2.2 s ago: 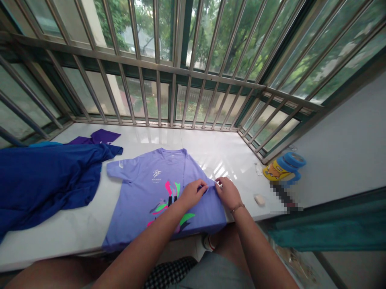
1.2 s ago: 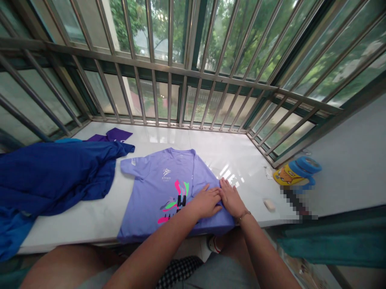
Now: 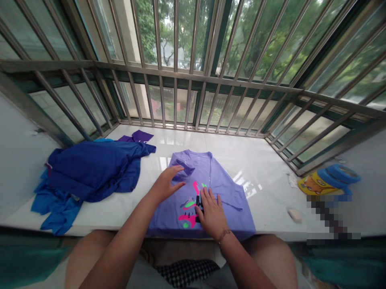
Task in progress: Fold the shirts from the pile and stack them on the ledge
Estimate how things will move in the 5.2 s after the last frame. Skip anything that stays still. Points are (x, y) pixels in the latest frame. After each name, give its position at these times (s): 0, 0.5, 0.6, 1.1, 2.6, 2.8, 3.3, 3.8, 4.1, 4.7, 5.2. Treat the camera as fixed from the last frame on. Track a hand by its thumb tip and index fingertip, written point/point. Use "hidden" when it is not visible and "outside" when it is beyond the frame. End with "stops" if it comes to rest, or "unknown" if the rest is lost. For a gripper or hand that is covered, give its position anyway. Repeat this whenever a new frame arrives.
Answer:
left hand: (180, 179)/(180, 168) (163, 180)/(163, 177) (162, 179)/(163, 178) (157, 184)/(161, 185) (162, 180)/(160, 184) (162, 180)/(160, 184) (163, 180)/(159, 184) (163, 180)/(158, 185) (164, 186)/(164, 179) (158, 188)/(163, 187) (157, 181)/(158, 185)
right hand: (197, 207)/(200, 191) (195, 198)/(196, 187) (189, 191)/(192, 180) (179, 185)/(177, 186) (179, 193)/(179, 193) (176, 194)/(176, 195) (188, 185)/(190, 184) (196, 188)/(198, 189) (198, 189)/(199, 183) (183, 203)/(183, 202) (186, 199)/(187, 197)

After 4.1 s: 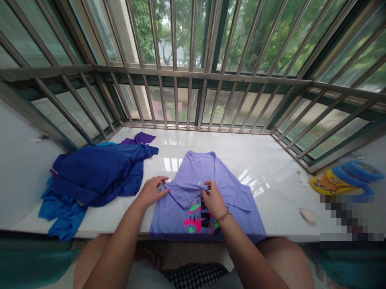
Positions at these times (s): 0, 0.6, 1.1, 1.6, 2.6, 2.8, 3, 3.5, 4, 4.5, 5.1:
left hand: (168, 189)/(168, 181) (162, 191)/(167, 189) (161, 183)/(162, 187) (187, 156)/(181, 160) (187, 155)/(188, 154) (188, 155)/(188, 154) (184, 152)/(185, 149) (171, 193)/(172, 185) (157, 188)/(157, 189) (170, 179)/(168, 180) (169, 171)/(168, 174)
right hand: (203, 191)/(204, 185) (188, 205)/(187, 205) (191, 201)/(192, 199) (196, 193)/(195, 190) (201, 193)/(202, 186) (202, 189)/(205, 184) (202, 189)/(204, 185) (200, 192)/(199, 186) (191, 196)/(190, 187) stops

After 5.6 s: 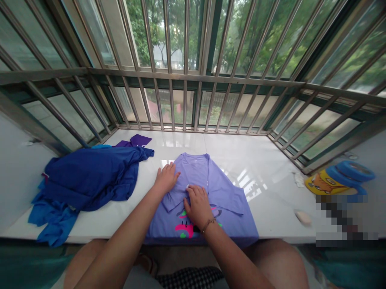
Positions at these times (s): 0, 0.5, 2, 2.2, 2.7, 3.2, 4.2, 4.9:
left hand: (178, 172)/(177, 165) (182, 155)/(181, 158) (177, 153)/(176, 156) (176, 149)/(174, 155) (186, 201)/(184, 195) (152, 172)/(151, 172) (171, 207)/(176, 201) (157, 193)/(158, 194)
right hand: (186, 199)/(184, 190) (187, 199)/(183, 197) (181, 168)/(181, 164) (181, 168)/(181, 164) (185, 164)/(182, 163) (186, 164)/(184, 163) (186, 155)/(183, 157) (191, 157)/(187, 159)

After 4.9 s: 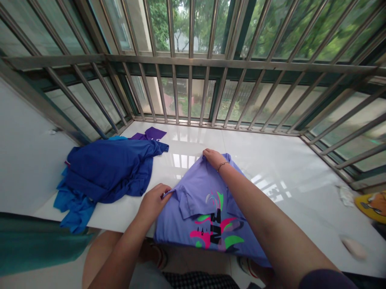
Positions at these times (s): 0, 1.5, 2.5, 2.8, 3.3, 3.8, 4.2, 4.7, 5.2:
left hand: (171, 193)/(172, 193) (199, 181)/(197, 169) (202, 164)/(200, 155) (204, 164)/(204, 153) (205, 164)/(205, 153) (166, 183)/(168, 181) (166, 186)/(172, 178) (165, 181)/(171, 177) (183, 204)/(185, 187)
right hand: (207, 156)/(203, 157) (207, 157)/(200, 152) (210, 155)/(204, 151) (209, 155)/(203, 151) (221, 173)/(221, 163) (206, 217)/(202, 200) (197, 207)/(195, 198) (198, 207)/(197, 199) (212, 216)/(209, 202)

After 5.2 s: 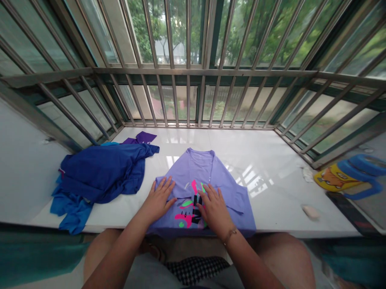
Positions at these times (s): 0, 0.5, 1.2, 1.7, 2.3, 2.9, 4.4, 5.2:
lavender printed T-shirt: (198, 194) (198, 194) (201, 195) (205, 200) (203, 203) (203, 203) (200, 203) (203, 205)
left hand: (175, 197)/(176, 182) (198, 205)/(195, 188) (188, 153)/(184, 153) (186, 173)/(187, 171) (186, 203)/(187, 200) (186, 187)/(186, 176) (164, 205)/(167, 204) (179, 193)/(172, 180)
right hand: (200, 203)/(198, 192) (220, 205)/(221, 190) (210, 153)/(213, 151) (224, 167)/(221, 167) (223, 203)/(221, 199) (217, 181)/(213, 174) (237, 214)/(231, 210) (228, 193)/(230, 180)

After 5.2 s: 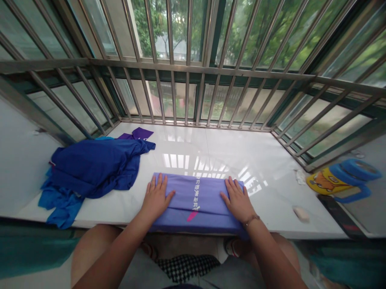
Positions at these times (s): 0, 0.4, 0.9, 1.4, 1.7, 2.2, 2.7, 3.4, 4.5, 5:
left hand: (173, 191)/(167, 177) (153, 188)/(154, 180) (151, 190)/(149, 194) (153, 185)/(152, 187) (153, 187)/(154, 186) (149, 182)/(149, 182) (158, 176)/(156, 179) (156, 188)/(151, 181) (160, 202)/(161, 187) (169, 182)/(166, 178)
right hand: (222, 192)/(225, 180) (222, 196)/(223, 183) (217, 210)/(216, 194) (219, 208)/(217, 198) (225, 206)/(225, 206) (242, 201)/(242, 203) (230, 202)/(229, 204) (229, 201)/(228, 204) (235, 202)/(234, 191) (233, 186)/(230, 177)

